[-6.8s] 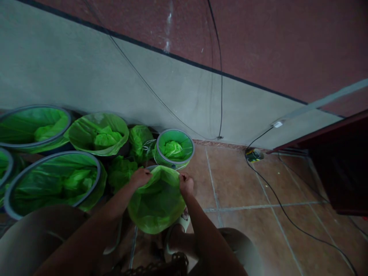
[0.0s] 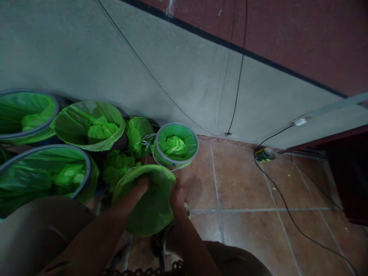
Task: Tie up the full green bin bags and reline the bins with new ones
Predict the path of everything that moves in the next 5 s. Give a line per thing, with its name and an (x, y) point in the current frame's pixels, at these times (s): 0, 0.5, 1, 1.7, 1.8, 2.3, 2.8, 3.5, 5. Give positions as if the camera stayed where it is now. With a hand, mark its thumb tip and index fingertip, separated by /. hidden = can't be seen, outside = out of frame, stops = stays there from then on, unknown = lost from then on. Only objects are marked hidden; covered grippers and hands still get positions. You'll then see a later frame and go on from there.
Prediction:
right hand: (175, 184)/(172, 181) (168, 176)/(168, 171) (181, 195)/(182, 193) (173, 179)/(172, 172) (170, 176)/(169, 169) (166, 167)/(164, 168) (166, 166)/(164, 165) (159, 173)/(158, 166) (173, 185)/(170, 184)

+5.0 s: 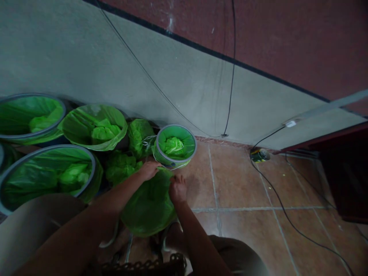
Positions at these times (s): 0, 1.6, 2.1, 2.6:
left hand: (158, 171)/(163, 169) (147, 173)/(146, 168) (145, 180)/(147, 175) (155, 178)/(155, 169)
right hand: (173, 183)/(170, 182) (169, 176)/(167, 174) (174, 186)/(172, 181) (177, 191)/(178, 188)

